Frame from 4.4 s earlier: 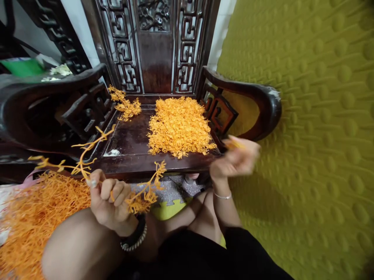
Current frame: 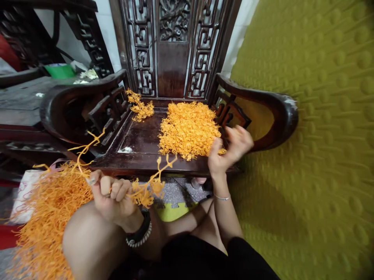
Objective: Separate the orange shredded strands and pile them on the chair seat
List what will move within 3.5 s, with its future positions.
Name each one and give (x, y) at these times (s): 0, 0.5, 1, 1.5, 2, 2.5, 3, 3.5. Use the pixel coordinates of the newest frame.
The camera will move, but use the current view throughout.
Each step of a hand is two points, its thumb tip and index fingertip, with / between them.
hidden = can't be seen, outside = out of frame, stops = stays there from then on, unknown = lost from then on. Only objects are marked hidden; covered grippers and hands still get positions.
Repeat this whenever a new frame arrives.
orange plastic branch: (111, 180) (123, 174) (127, 173) (140, 191) (136, 177) (130, 169) (142, 160) (154, 161)
small orange sprig: hidden hidden (183, 186) (255, 235) (223, 160) (212, 135) hidden hidden
left hand: (91, 178)/(93, 182) (111, 172)/(110, 179) (113, 171)/(117, 179) (128, 187)/(129, 192) (128, 175)/(123, 178) (123, 176)/(119, 177) (138, 164)/(133, 160) (160, 163)/(159, 147)
right hand: (207, 140)/(205, 140) (184, 172)/(175, 165) (185, 189)/(186, 194) (257, 231)/(245, 234) unknown

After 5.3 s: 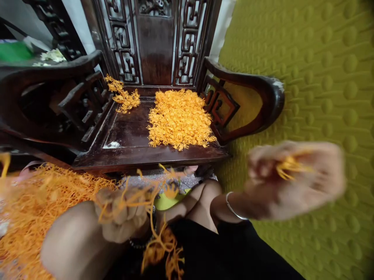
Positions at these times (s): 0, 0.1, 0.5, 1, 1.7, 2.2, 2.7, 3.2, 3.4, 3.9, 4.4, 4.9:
orange plastic branch: hidden (115, 194) (114, 176) (120, 168) (95, 195) (95, 194) (96, 193) (116, 177) (127, 179) (140, 163) (110, 194) (104, 189)
small orange sprig: (290, 166) (263, 151) (300, 126) hidden hidden hidden hidden hidden hidden hidden hidden hidden
small orange sprig: hidden hidden hidden hidden (184, 249) (219, 224) (244, 137) hidden hidden hidden hidden hidden
small orange sprig: hidden hidden hidden hidden hidden hidden hidden hidden hidden hidden (205, 238) (223, 172)
right hand: (329, 133)/(284, 149) (284, 136)/(261, 148) (312, 133)/(320, 113) (171, 162)/(170, 168) (182, 244)/(179, 246) (227, 231)/(220, 232) (217, 137)/(221, 124) (165, 182)/(160, 191) (164, 194)/(171, 200) (166, 191)/(171, 195) (216, 233)/(220, 239) (230, 168)/(230, 173)

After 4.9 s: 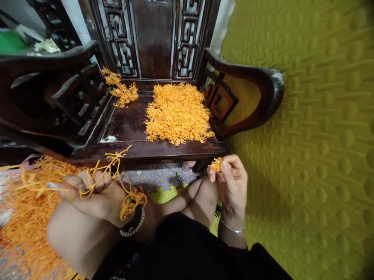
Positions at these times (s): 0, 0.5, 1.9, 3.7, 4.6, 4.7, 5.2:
orange plastic branch: (96, 179) (101, 172) (159, 159) (145, 184) (158, 179) (158, 179) (145, 186)
small orange sprig: (216, 165) (251, 127) hidden hidden hidden hidden hidden
left hand: (58, 176)/(83, 187) (72, 168)/(90, 182) (140, 145)/(146, 142) (159, 162)/(159, 178) (168, 161)/(164, 179) (166, 161)/(161, 179) (137, 166)/(129, 186)
right hand: (223, 161)/(223, 166) (220, 111)/(217, 102) (180, 160)/(174, 160) (296, 124)/(270, 103) (177, 147)/(174, 150) (177, 150)/(176, 153) (255, 136)/(242, 142)

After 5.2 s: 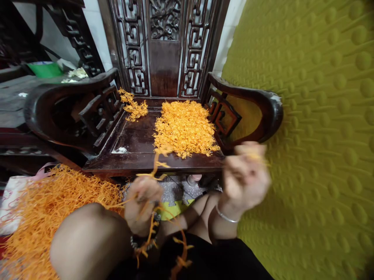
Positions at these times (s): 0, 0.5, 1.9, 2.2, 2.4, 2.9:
orange plastic branch: (155, 198) hidden (154, 237) (145, 223) (149, 212) (161, 205)
small orange sprig: hidden hidden hidden (313, 188) (194, 138) hidden
right hand: (257, 154)/(246, 159) (194, 135)/(192, 130) unknown

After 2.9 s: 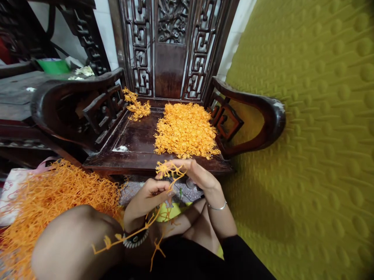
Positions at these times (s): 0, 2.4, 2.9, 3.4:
bunch of orange plastic branches: (137, 107) (129, 104) (126, 86) (111, 73)
right hand: (191, 164)/(164, 167) (133, 104)/(138, 102) (132, 81)/(136, 79) (114, 37)/(126, 50)

